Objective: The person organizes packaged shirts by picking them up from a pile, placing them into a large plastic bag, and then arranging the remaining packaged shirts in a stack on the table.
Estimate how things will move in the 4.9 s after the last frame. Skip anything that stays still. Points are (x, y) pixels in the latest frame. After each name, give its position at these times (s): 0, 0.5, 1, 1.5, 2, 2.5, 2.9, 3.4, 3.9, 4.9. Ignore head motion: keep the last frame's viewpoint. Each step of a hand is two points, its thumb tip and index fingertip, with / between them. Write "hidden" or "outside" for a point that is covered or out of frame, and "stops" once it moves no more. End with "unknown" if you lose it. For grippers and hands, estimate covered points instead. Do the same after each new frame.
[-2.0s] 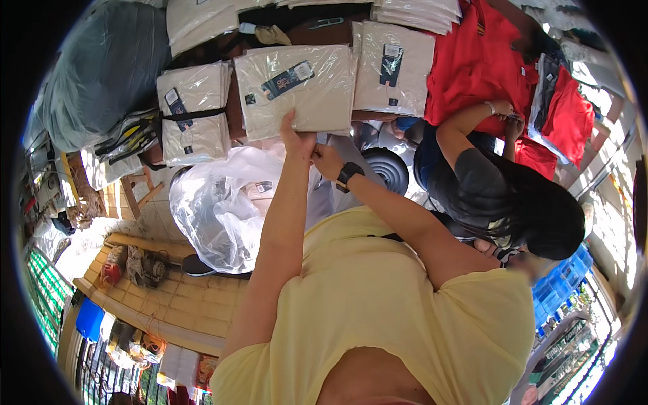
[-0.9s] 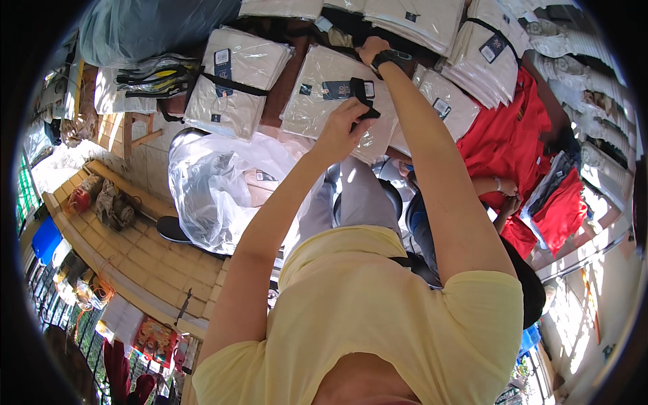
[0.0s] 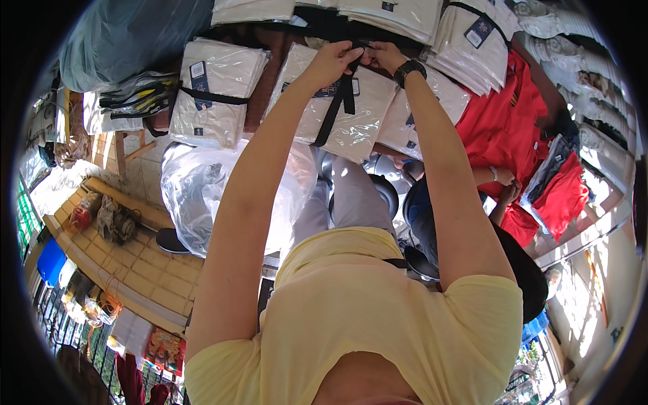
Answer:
black fabric strap: (336, 103) (329, 105) (323, 117) (325, 114) (327, 113) (330, 114) (328, 117) stops
left hand: (363, 51)/(358, 58) (358, 48)/(347, 42) (340, 70)/(334, 66) (344, 67)/(336, 63) (344, 67)/(336, 64) (348, 69)/(342, 68) (346, 68)/(341, 68) (347, 67)/(342, 64) (351, 72)/(346, 67) (345, 66)/(340, 60)
right hand: (361, 49)/(361, 50) (354, 60)/(352, 57) outside (364, 62)/(363, 59) (346, 40)/(354, 38) (349, 15)/(356, 16) (368, 85)/(373, 82) (346, 65)/(347, 68) (358, 47)/(360, 50) (353, 19)/(359, 18)

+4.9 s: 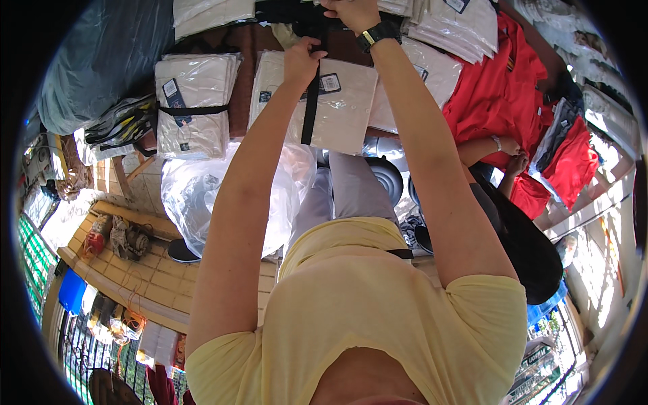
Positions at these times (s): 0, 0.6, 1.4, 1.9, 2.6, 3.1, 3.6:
left hand: (325, 50)/(319, 45) (333, 51)/(330, 47) (319, 41)/(322, 35) (329, 42)/(339, 32) (334, 46)/(330, 47) (333, 45)/(328, 44) (278, 48)/(275, 47)
right hand: outside (349, 93)/(374, 70) (320, 45)/(326, 50) (327, 54)/(328, 52) (339, 49)/(342, 39) (334, 46)/(337, 44) (353, 56)/(354, 57)

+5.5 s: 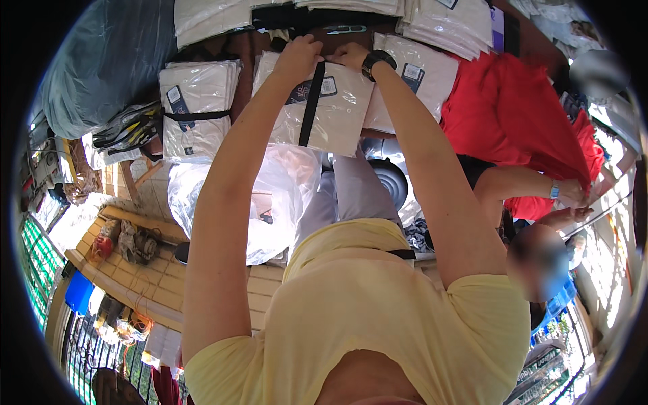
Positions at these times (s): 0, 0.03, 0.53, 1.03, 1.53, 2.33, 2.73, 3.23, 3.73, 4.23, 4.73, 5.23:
left hand: (321, 57)/(316, 50) (323, 58)/(316, 53) (301, 71)/(294, 74) (283, 65)/(275, 67) (303, 49)/(305, 42) (315, 58)/(310, 56) (314, 63)/(309, 65) (297, 74)/(292, 78) (275, 75)/(269, 76) (273, 77)/(270, 79) (305, 45)/(303, 47) (309, 61)/(309, 48)
right hand: (326, 61)/(332, 59) (324, 61)/(331, 59) (339, 53)/(347, 46) (348, 46)/(356, 42) (356, 54)/(359, 46) (322, 59)/(323, 53) (324, 51)/(332, 48) (330, 48)/(336, 40) (340, 51)/(349, 53) (341, 52)/(349, 54) (314, 42)/(320, 45) (316, 55)/(322, 53)

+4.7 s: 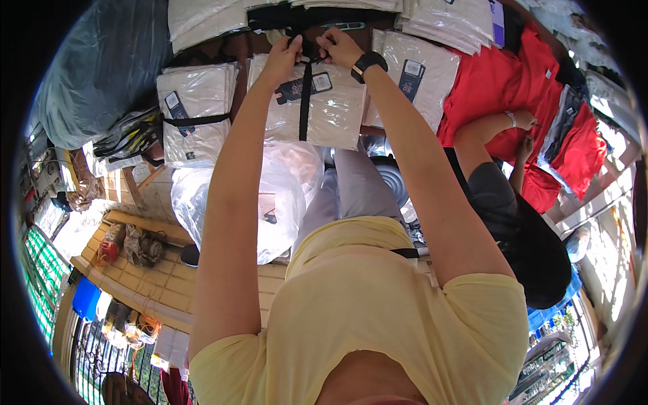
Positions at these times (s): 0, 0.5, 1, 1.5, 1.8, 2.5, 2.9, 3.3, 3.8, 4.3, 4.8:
left hand: (304, 44)/(302, 46) (309, 60)/(308, 47) (303, 68)/(299, 64) (307, 49)/(308, 50) (317, 50)/(320, 43) (321, 45)/(314, 47) (315, 54)/(319, 47) (309, 52)/(314, 45) (308, 51)/(311, 47) stops
right hand: (313, 40)/(320, 43) (316, 54)/(322, 51) (320, 54)/(327, 53) (323, 56)/(325, 47) (322, 55)/(327, 49) (318, 47)/(324, 35) (320, 56)/(324, 50) (318, 57)/(321, 50) (321, 54)/(321, 51) stops

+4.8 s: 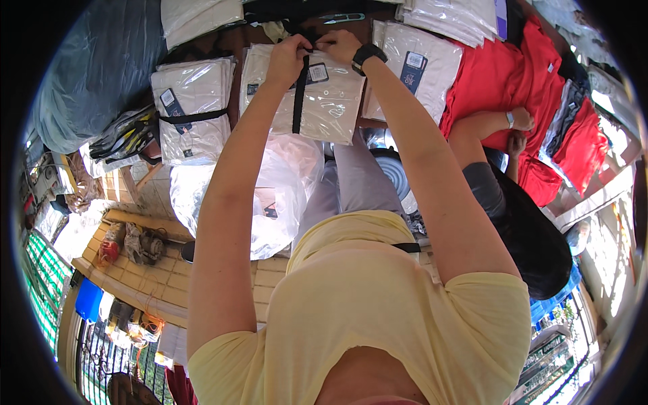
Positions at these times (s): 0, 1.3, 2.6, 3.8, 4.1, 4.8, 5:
small teal thread snips: (344, 17) hidden hidden (320, 32) (319, 32) (342, 26) (343, 29)
left hand: (304, 49)/(308, 44) (317, 39)/(310, 30) (316, 44)/(313, 25) (320, 44)/(320, 26) (316, 45)/(318, 27) (305, 38)/(304, 18) (260, 61)/(243, 56)
right hand: (317, 46)/(316, 41) (313, 11)/(319, 4) (322, 35)/(327, 42) (309, 38)/(321, 40) (311, 39)/(325, 37) (338, 27)/(351, 27) (344, 32)/(358, 23)

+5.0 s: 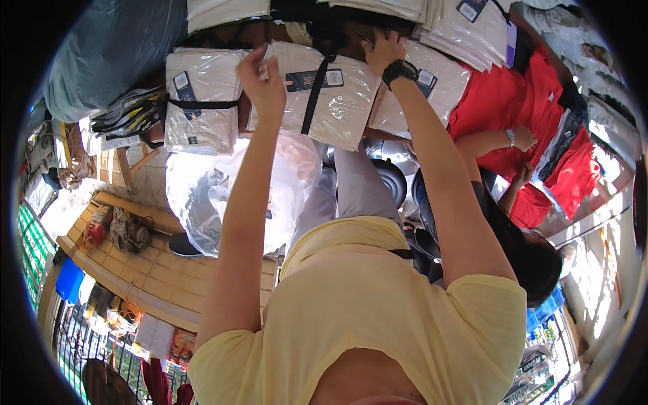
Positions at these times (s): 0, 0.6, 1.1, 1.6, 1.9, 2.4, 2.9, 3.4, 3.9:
stack of packaged cream shirts: (315, 95) (305, 113) (215, 138) (175, 103) (186, 112) stops
black fabric strap: (315, 94) (307, 116) (211, 140) (163, 104) (180, 104) stops
packaged cream shirt: (255, 199) (255, 199) (255, 199) (255, 199) (255, 199) (255, 199) (250, 197) (277, 178) (277, 179)
left hand: (276, 60)/(260, 52) (303, 135)/(300, 125) (198, 144)/(189, 128) (186, 214)/(174, 212) (260, 224)/(253, 221) (306, 221)/(293, 218) (287, 201)/(282, 198) (280, 220)/(265, 219) (270, 220)/(266, 223)
right hand: (358, 42)/(372, 35) (321, 102)/(345, 57) (258, 126)/(255, 109) (194, 95)/(198, 76) (223, 121)/(242, 94) (317, 179)/(321, 171) (270, 184)/(269, 177) (281, 167)/(285, 148) (280, 168)/(278, 154)

